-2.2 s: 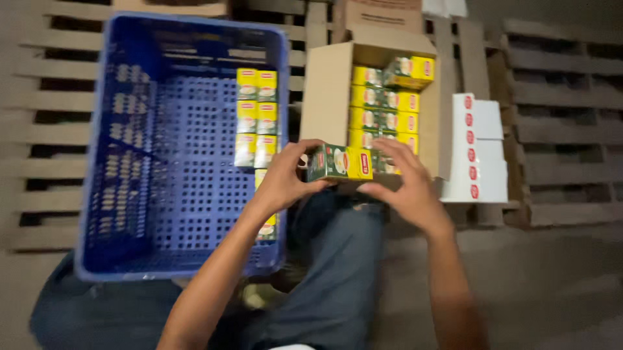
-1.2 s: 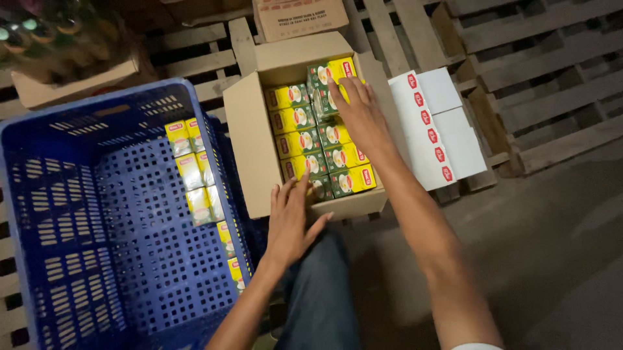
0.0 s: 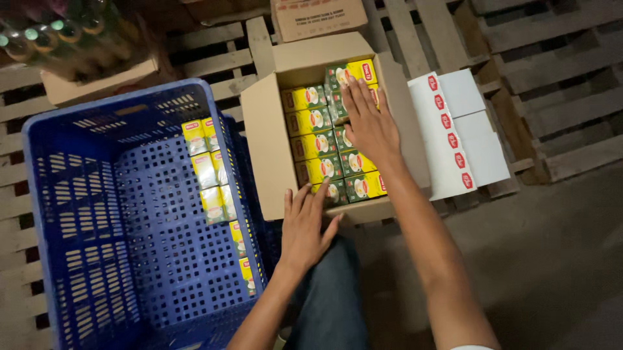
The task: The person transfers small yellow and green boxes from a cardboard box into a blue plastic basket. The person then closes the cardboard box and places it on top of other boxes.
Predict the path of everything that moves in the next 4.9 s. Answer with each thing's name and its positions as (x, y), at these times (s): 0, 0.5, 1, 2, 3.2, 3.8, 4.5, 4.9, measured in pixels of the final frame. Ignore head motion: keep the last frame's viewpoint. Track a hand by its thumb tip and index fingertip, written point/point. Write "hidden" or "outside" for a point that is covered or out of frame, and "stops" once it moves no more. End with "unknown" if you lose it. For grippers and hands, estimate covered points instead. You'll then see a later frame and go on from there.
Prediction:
small yellow and green box: (213, 205) (213, 205) (213, 205) (213, 205) (207, 213) (161, 216) (282, 222) (352, 162)
left hand: (341, 216)/(326, 180) (338, 215)/(328, 183) (322, 231)/(323, 196) (216, 236)/(204, 229) (223, 224)/(202, 217) (184, 228)/(149, 214) (277, 241)/(262, 197) (323, 228)/(311, 185)
right hand: (348, 127)/(342, 86) (362, 119)/(348, 86) (344, 133)/(346, 102) (312, 171)/(317, 180) (321, 168)/(323, 176) (317, 169)/(318, 175) (294, 248)/(277, 209) (360, 182)/(352, 143)

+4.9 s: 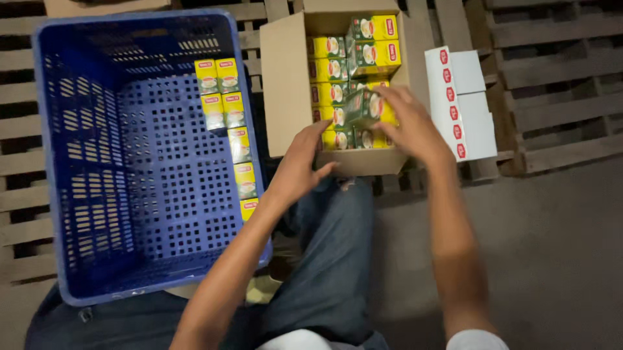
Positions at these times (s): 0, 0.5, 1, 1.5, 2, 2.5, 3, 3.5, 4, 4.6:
small yellow and green box: (371, 105) (375, 79) (376, 81) (375, 81) (375, 83) (377, 84) stops
left hand: (335, 165)/(331, 120) (337, 190)/(338, 148) (335, 186)/(337, 146) (334, 185)/(337, 148) (338, 184)/(337, 149) (338, 182)/(336, 149) (337, 186)/(337, 151) (336, 184)/(337, 149) (337, 182)/(336, 150) (334, 188)/(334, 150)
right hand: (375, 127)/(373, 87) (380, 96)/(373, 66) (380, 97)/(371, 68) (354, 112)/(364, 59) (347, 98)/(364, 60) (345, 71)/(360, 34) (328, 77)/(324, 48) (343, 72)/(336, 52) (341, 73)/(347, 38) (338, 76)/(340, 54)

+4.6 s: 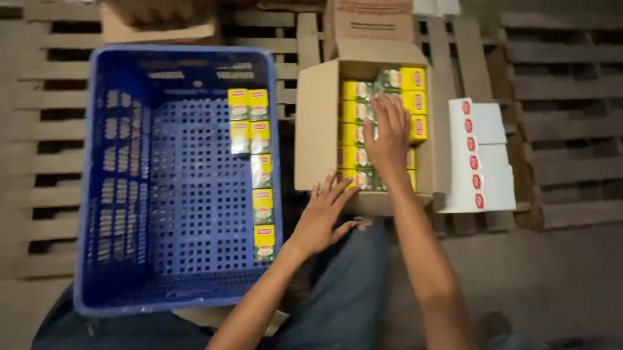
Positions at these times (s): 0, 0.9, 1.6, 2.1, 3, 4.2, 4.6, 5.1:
small yellow and green box: (239, 137) (239, 137) (238, 134) (224, 154) (310, 200) (405, 146) stops
left hand: (354, 226)/(358, 188) (239, 158)/(229, 150) (253, 148)/(229, 133) (233, 170)/(217, 157) (305, 215)/(290, 165) (353, 224)/(360, 184) stops
right hand: (368, 118)/(372, 98) (347, 155)/(348, 158) (352, 153)/(354, 162) (354, 150)/(353, 157) (330, 212)/(328, 171) (409, 162)/(397, 136) (398, 168)/(396, 133) (369, 161)/(395, 118)

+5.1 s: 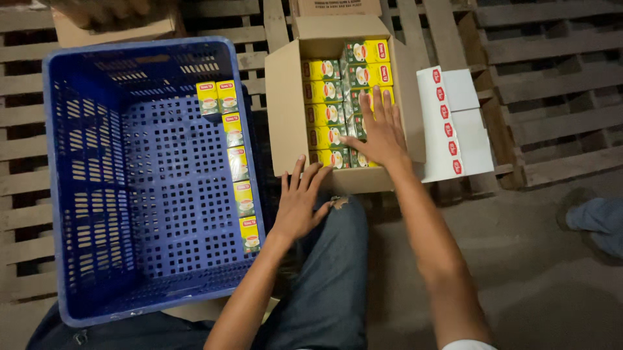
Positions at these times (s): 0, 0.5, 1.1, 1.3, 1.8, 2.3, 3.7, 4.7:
small yellow and green box: (207, 98) (207, 98) (207, 98) (207, 98) (207, 98) (207, 98) (206, 116) (226, 143)
left hand: (330, 205)/(331, 167) (331, 204)/(330, 166) (330, 204)/(329, 167) (330, 205)/(329, 168) (331, 206)/(331, 168) (235, 162)/(234, 152) (217, 137)/(195, 121) (246, 165)/(210, 131)
right hand: (341, 141)/(362, 94) (347, 126)/(361, 94) (345, 130)/(361, 97) (345, 132)/(361, 99) (336, 135)/(342, 138) (347, 140)/(355, 151) (368, 135)/(366, 149) (344, 141)/(341, 143)

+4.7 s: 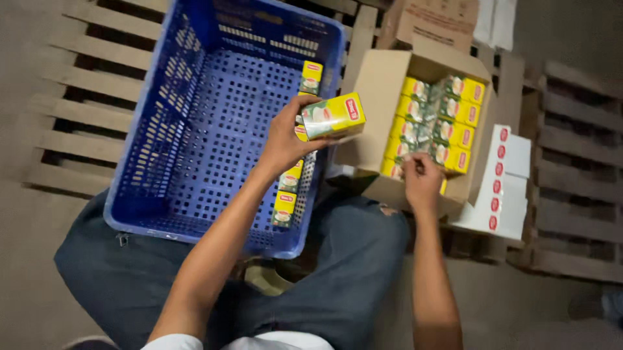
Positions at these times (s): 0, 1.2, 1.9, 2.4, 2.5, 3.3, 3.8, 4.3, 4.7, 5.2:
small yellow and green box: (332, 116) (456, 172) (454, 170) (441, 175) (439, 176) (438, 179) (443, 178) stops
left hand: (335, 143)/(320, 99) (382, 207)/(398, 166) (387, 200)/(399, 166) (386, 196)/(399, 168) (386, 198)/(398, 169) (386, 197)/(396, 170) (387, 196)/(396, 171) (387, 199)/(396, 177) (407, 187)/(407, 149) (381, 164)/(373, 142)
right hand: (410, 158)/(407, 159) (454, 193)/(472, 157) (449, 184)/(451, 155) (435, 187)/(436, 174) (433, 187)/(436, 174) (427, 188)/(433, 150) (413, 165)/(421, 139) (417, 167)/(425, 143) (463, 168)/(483, 164) (467, 170)/(463, 166)

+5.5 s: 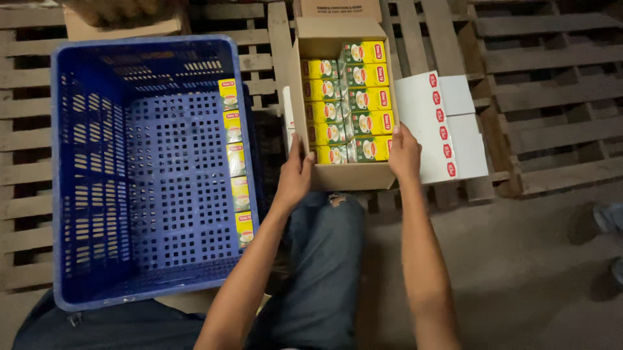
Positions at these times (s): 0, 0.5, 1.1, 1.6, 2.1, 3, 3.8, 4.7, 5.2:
small yellow and green box: (228, 94) (228, 94) (228, 94) (232, 92) (220, 96) (255, 135) (328, 176) (319, 55) (321, 58)
left hand: (311, 154)/(295, 134) (272, 172)/(267, 148) (226, 140)/(217, 132) (247, 102)/(217, 87) (236, 109)/(213, 96) (259, 158)/(233, 119) (308, 159)/(309, 131) (311, 152)/(298, 125) (311, 155)/(298, 129)
right hand: (395, 126)/(394, 121) (363, 130)/(363, 118) (319, 137)/(319, 128) (326, 135)/(333, 129) (338, 140)/(330, 133) (320, 147)/(319, 134) (331, 183)/(328, 155) (322, 74)/(316, 45) (323, 66)/(321, 49)

